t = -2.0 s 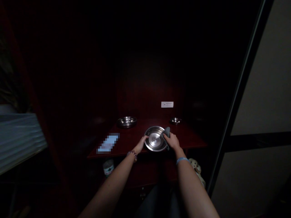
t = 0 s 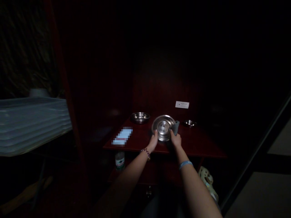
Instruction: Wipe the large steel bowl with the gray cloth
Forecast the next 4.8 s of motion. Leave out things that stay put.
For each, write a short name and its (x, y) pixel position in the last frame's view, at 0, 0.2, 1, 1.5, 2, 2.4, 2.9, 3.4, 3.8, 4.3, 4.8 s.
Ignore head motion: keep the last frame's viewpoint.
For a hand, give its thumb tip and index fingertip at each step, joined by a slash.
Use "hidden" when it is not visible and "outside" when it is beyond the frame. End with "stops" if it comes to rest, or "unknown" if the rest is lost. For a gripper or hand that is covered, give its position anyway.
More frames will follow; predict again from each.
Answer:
gray cloth: (175, 129) (169, 133) (175, 131) (175, 132) (174, 133) (177, 131) (175, 132) (177, 131) (175, 133) (177, 133) (171, 136)
right hand: (171, 131)/(171, 135) (165, 132)/(164, 136) (170, 132)/(170, 135) (171, 133)/(171, 135) (171, 133)/(171, 134) (173, 131)/(173, 134) (172, 131)/(172, 134) (173, 131)/(174, 134) (172, 132)/(173, 136) (174, 132)/(174, 135) (167, 135)/(166, 136)

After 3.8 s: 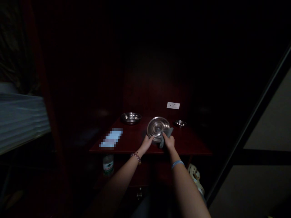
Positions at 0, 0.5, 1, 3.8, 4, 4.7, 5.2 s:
large steel bowl: (158, 129) (159, 129) (155, 130) (155, 129) (152, 127) (158, 131) (157, 129)
gray cloth: (166, 134) (168, 134) (163, 136) (165, 132) (158, 136) (167, 133) (164, 136)
left hand: (154, 136)/(153, 130) (158, 136)/(154, 129) (149, 132)/(149, 131) (153, 135)/(153, 132) (152, 134)/(152, 132) (152, 136)/(153, 133) (155, 135)/(153, 130)
right hand: (163, 133)/(164, 136) (165, 132)/(165, 136) (158, 136)/(157, 137) (161, 133)/(163, 132) (154, 135)/(155, 136) (165, 133)/(167, 133) (161, 135)/(161, 137)

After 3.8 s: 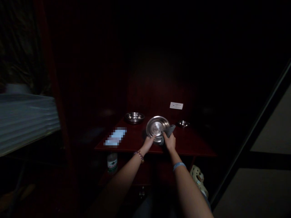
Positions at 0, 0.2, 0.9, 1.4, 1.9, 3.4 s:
gray cloth: (168, 131) (161, 136) (170, 133) (167, 136) (172, 132) (167, 134)
right hand: (164, 133)/(166, 132) (158, 134)/(158, 135) (168, 133)/(171, 133) (164, 135)/(164, 137) (168, 133)/(171, 136) (165, 133)/(166, 133)

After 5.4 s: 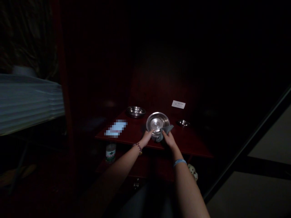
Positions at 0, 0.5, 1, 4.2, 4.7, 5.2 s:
large steel bowl: (158, 124) (160, 128) (160, 130) (161, 126) stops
gray cloth: (164, 132) (171, 130) stops
right hand: (162, 130)/(163, 129) (169, 130)/(172, 131) (169, 131)/(170, 134) (170, 129)/(171, 131) stops

